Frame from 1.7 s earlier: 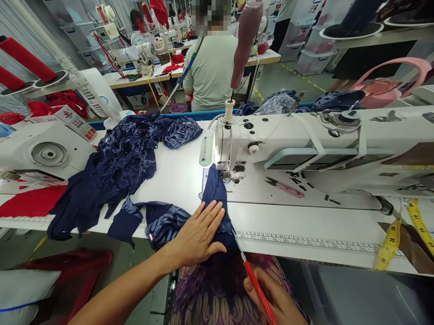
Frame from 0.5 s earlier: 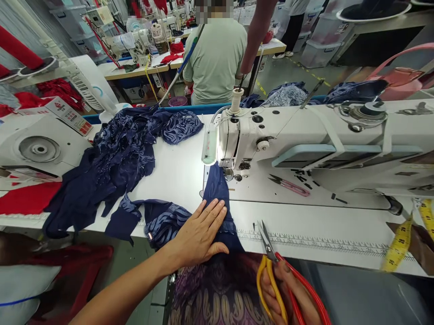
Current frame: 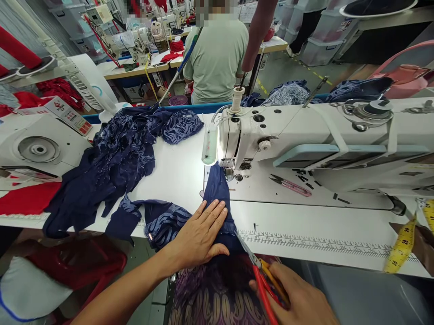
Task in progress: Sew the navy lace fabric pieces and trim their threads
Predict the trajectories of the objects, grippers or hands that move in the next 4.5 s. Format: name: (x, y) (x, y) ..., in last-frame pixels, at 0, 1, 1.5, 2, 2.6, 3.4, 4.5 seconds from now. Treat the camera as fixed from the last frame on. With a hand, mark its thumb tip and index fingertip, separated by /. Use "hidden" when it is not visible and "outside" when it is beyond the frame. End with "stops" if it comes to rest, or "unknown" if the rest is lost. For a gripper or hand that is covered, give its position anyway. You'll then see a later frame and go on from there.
red and yellow handled scissors: (261, 270) (268, 258) (347, 197) stops
navy lace bra piece: (205, 218) (204, 218) (184, 207) (181, 202) (175, 233) (189, 208) (203, 188)
left hand: (229, 254)/(228, 211) (230, 255)/(229, 211) (195, 180)/(186, 164) (141, 173)/(149, 169) (210, 297)/(204, 258) unknown
right hand: (259, 282)/(268, 285) (276, 266)/(275, 256) unknown

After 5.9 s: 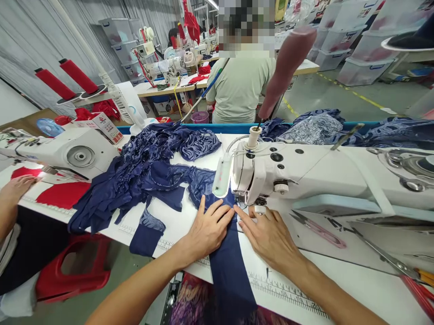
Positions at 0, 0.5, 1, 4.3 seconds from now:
red and yellow handled scissors: (407, 274) (407, 274) (407, 274) (251, 261)
navy lace bra piece: (217, 212) (218, 209) (218, 209) (199, 225)
left hand: (224, 222)/(236, 209) (226, 216)/(236, 203) (226, 213)/(235, 202) (201, 245)/(205, 243)
right hand: (244, 220)/(236, 206) (248, 220)/(243, 214) (249, 222)/(243, 217) (238, 286)/(250, 273)

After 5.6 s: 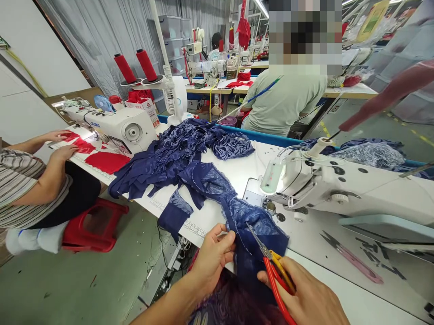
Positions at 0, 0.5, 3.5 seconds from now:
red and yellow handled scissors: (271, 260) (260, 261) (264, 254)
navy lace bra piece: (237, 215) (238, 213) (245, 221)
left hand: (237, 231)/(235, 235) (242, 234)/(239, 238) (213, 211)/(212, 210)
right hand: (261, 273)/(276, 279) (250, 272)/(264, 276) (260, 267)/(268, 255)

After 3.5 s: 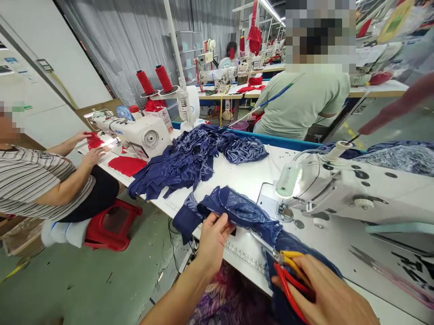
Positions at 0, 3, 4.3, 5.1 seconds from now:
red and yellow handled scissors: (282, 262) hidden outside outside
navy lace bra piece: (261, 226) (296, 243) (280, 246) (282, 245)
left hand: (228, 213)/(226, 213) (217, 213)/(229, 202) (293, 305)/(287, 256) (270, 233)/(270, 235)
right hand: (278, 274)/(286, 263) outside (273, 227)/(283, 232) (290, 240)/(282, 242)

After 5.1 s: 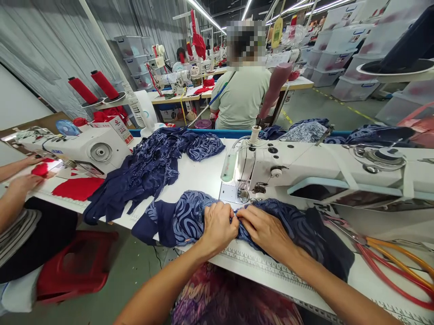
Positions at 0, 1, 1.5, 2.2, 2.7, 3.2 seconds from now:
navy lace bra piece: (241, 224) (240, 226) (235, 225) (235, 227) (238, 233) (239, 235)
left hand: (231, 216)/(231, 219) (232, 225)/(238, 220) (247, 254)/(240, 230) (244, 261)/(241, 239) (247, 271)/(247, 250) (248, 274)/(244, 249)
right hand: (245, 217)/(240, 221) (255, 224)/(238, 219) (235, 214)/(238, 224) (237, 218)/(232, 219) (233, 205)/(236, 210) (233, 219)/(236, 218)

